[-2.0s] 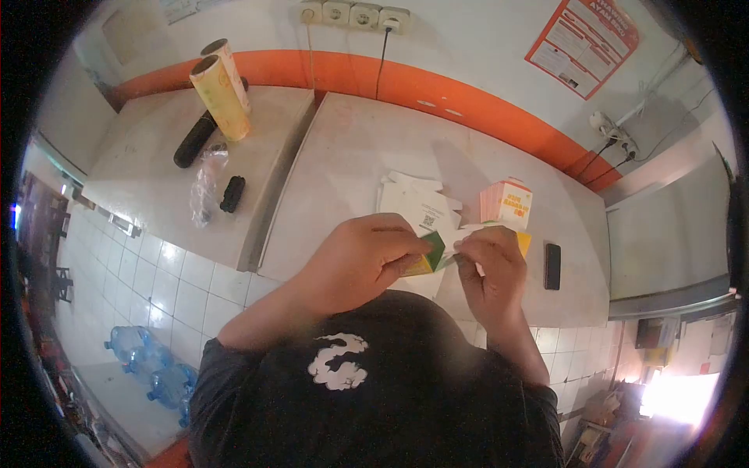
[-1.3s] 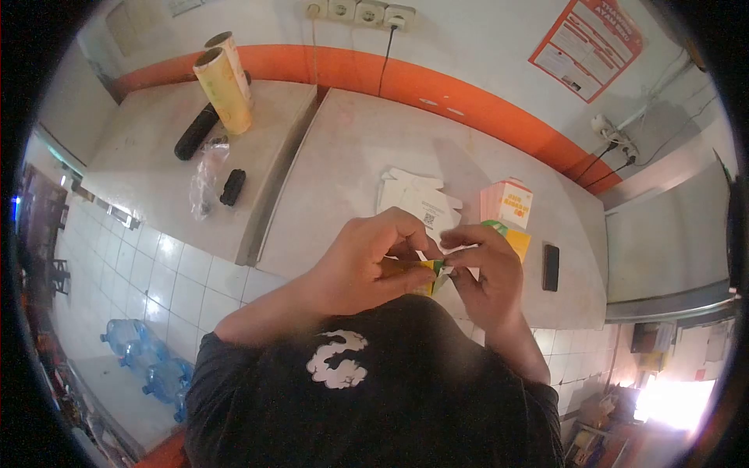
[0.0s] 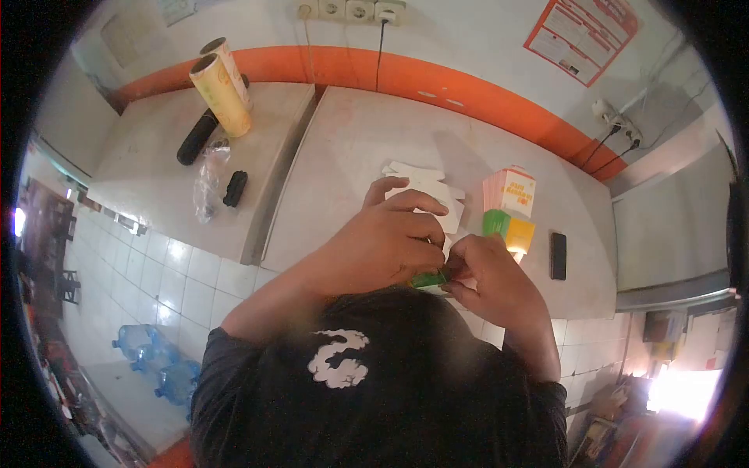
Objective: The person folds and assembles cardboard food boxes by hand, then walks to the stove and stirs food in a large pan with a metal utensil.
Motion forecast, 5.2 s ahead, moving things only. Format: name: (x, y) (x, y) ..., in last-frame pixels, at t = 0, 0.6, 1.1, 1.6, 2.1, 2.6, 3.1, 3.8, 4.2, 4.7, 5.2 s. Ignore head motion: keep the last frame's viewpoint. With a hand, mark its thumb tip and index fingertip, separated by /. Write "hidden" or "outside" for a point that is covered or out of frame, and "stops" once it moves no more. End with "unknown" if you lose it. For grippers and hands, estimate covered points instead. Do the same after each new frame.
printed cardboard food box: (431, 277) (463, 189) (502, 282) (565, 311) (582, 325) (587, 319) (588, 314) (587, 320) (584, 273) (554, 266) (565, 272)
left hand: (424, 267)/(428, 267) (416, 231)/(426, 216) (505, 275)/(518, 245) (549, 313)/(554, 297) (582, 324)/(587, 317) (584, 317)/(595, 306) (594, 310)/(595, 303) (596, 315)/(595, 308) (578, 270)/(569, 225) (563, 273)/(556, 255) (555, 282)/(547, 264)
right hand: (449, 285)/(452, 264) (483, 243)/(520, 210) (519, 301)/(515, 262) (581, 294)/(586, 296) (584, 314)/(590, 312) (588, 309)/(596, 308) (583, 309)/(589, 304) (576, 315)/(580, 305) (577, 320)/(574, 306) (560, 276)/(567, 239) (577, 274)/(586, 266)

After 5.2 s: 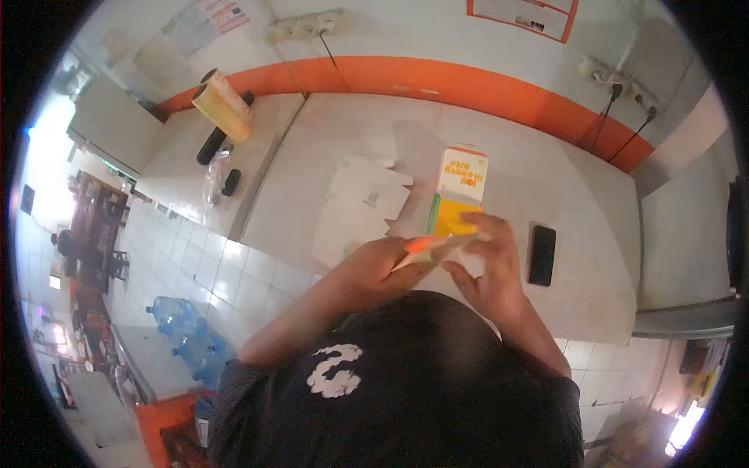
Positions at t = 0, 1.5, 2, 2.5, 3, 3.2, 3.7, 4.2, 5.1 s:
printed cardboard food box: (431, 252) (434, 254) (437, 259) (451, 245) (452, 246) (451, 243) (448, 250) (431, 266) (430, 256)
left hand: (418, 264)/(422, 243) (420, 254)/(432, 234) (417, 263)/(428, 249) (423, 267)/(428, 260) (424, 272)/(423, 244) (420, 276)/(422, 247) (419, 282)/(426, 252) (425, 286)/(427, 258) (422, 260)/(426, 248)
right hand: (448, 257)/(454, 244) (447, 261)/(456, 216) (444, 277)/(452, 231) (456, 272)/(457, 268) (456, 272)/(462, 270) (461, 271)/(463, 273) (447, 290)/(447, 288) (444, 278)/(449, 269) (470, 260)/(470, 222)

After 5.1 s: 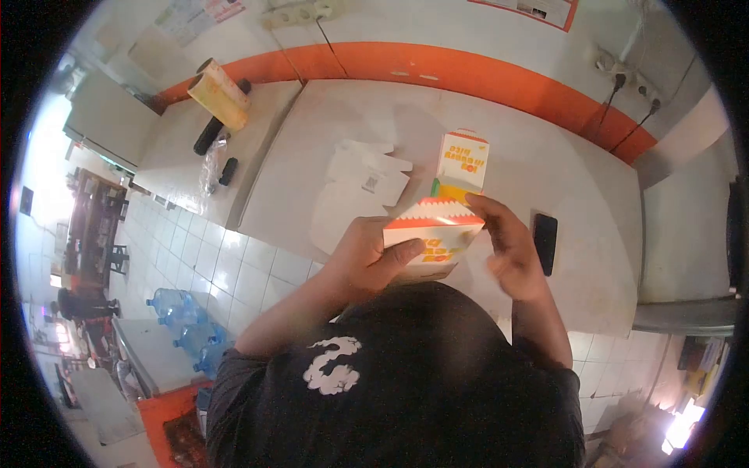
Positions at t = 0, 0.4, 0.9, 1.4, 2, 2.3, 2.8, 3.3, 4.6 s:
printed cardboard food box: (428, 242) (454, 235) (448, 231) (463, 180) (454, 173) (452, 179) (426, 171) (408, 194) (298, 166)
printed cardboard food box: (356, 194) (356, 194) (356, 194) (356, 194) (356, 194) (356, 194) (356, 194) (353, 200) (343, 183)
left hand: (420, 247)/(424, 235) (414, 264)/(418, 237) (423, 238)/(425, 210) (444, 179)/(430, 161) (448, 190)/(435, 160) (446, 223)/(441, 185) (329, 266)/(347, 231) (325, 258)/(338, 231) (271, 206)/(266, 193)
right hand: (469, 247)/(470, 207) (475, 236)/(480, 209) (460, 238)/(463, 220) (470, 184)/(487, 160) (449, 164)/(447, 153) (447, 175)/(446, 170) (434, 190)/(452, 160) (415, 209)/(449, 180) (325, 214)/(340, 174)

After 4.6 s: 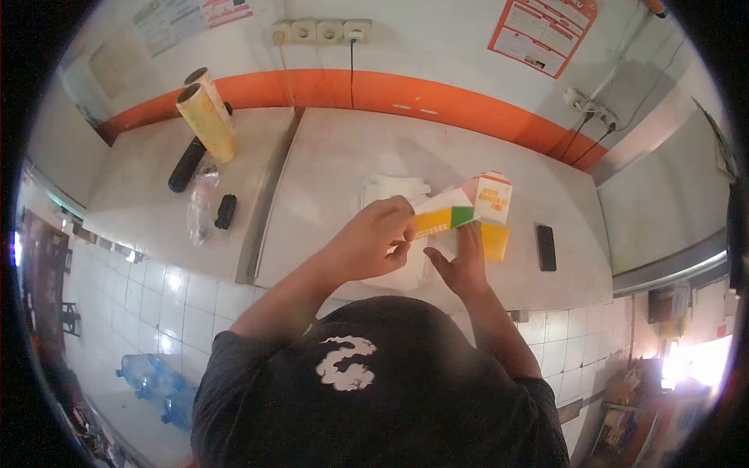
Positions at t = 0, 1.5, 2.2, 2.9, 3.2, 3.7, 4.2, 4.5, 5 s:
printed cardboard food box: (435, 220) (420, 260) (421, 268) (429, 276) (428, 253) (436, 274) (430, 284) (435, 287) (436, 300)
left hand: (404, 250)/(410, 235) (405, 271)/(406, 252) (392, 247)/(393, 237) (406, 266)/(413, 254) (401, 237)/(407, 217) (404, 259)/(413, 233) (401, 273)/(400, 260) (404, 271)/(407, 259) (407, 287)/(411, 276)
right hand: (428, 251)/(454, 212) (422, 274)/(427, 259) (441, 259)/(428, 246) (423, 276)/(420, 261) (426, 260)/(436, 230) (423, 285)/(430, 259) (433, 285)/(425, 259) (437, 289)/(428, 263) (436, 299)/(435, 285)

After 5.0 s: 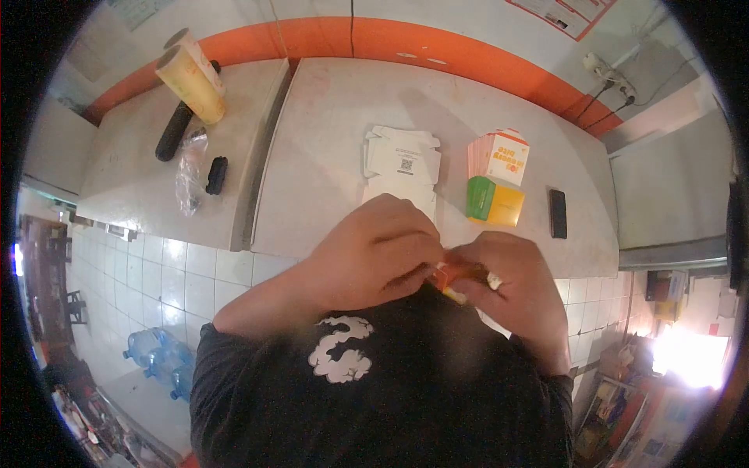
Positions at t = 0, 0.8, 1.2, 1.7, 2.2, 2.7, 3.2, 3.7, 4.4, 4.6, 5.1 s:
printed cardboard food box: (452, 276) (455, 259) (458, 246) (453, 246) (453, 219) (456, 250) (527, 271) (590, 246) (582, 258) (573, 246) (576, 251)
left hand: (425, 270)/(431, 260) (431, 267)/(435, 261) (431, 263)/(437, 254) (432, 261)/(436, 238) (435, 244)/(439, 208) (417, 312)/(419, 296) (501, 266)/(515, 240) (585, 269)/(585, 248) (576, 256)/(578, 230) (560, 235)/(564, 219) (570, 246)/(567, 237)
right hand: (457, 283)/(456, 268) (463, 267)/(462, 250) (458, 257)/(457, 241) (455, 270)/(446, 254) (469, 230)/(476, 185) (491, 227)/(492, 207) (546, 245)/(552, 238) (580, 262)/(592, 262) (586, 258)/(596, 235) (587, 254)/(596, 241) (584, 261)/(586, 251)

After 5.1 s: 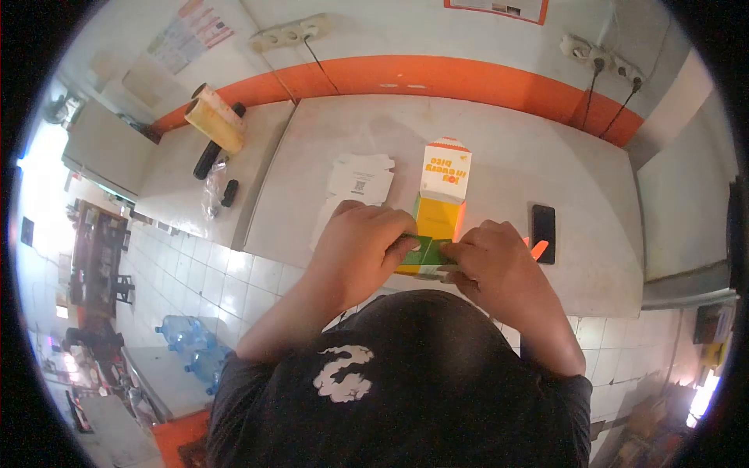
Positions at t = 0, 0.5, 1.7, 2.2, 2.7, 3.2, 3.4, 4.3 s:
printed cardboard food box: (428, 255) (425, 297) (428, 301) (430, 302) (445, 193) (454, 201) (410, 285) (428, 296)
left hand: (408, 247)/(406, 236) (423, 287)/(425, 282) (422, 291)/(426, 289) (425, 296)/(427, 284) (399, 248)/(403, 234) (389, 234)/(376, 206) (402, 275)/(410, 246) (426, 288)/(416, 276)
right hand: (459, 273)/(452, 258) (453, 291)/(453, 277) (452, 290)/(453, 267) (457, 290)/(458, 276) (466, 249)/(499, 195) (450, 274)/(455, 224) (431, 277)/(429, 246) (447, 283)/(438, 270)

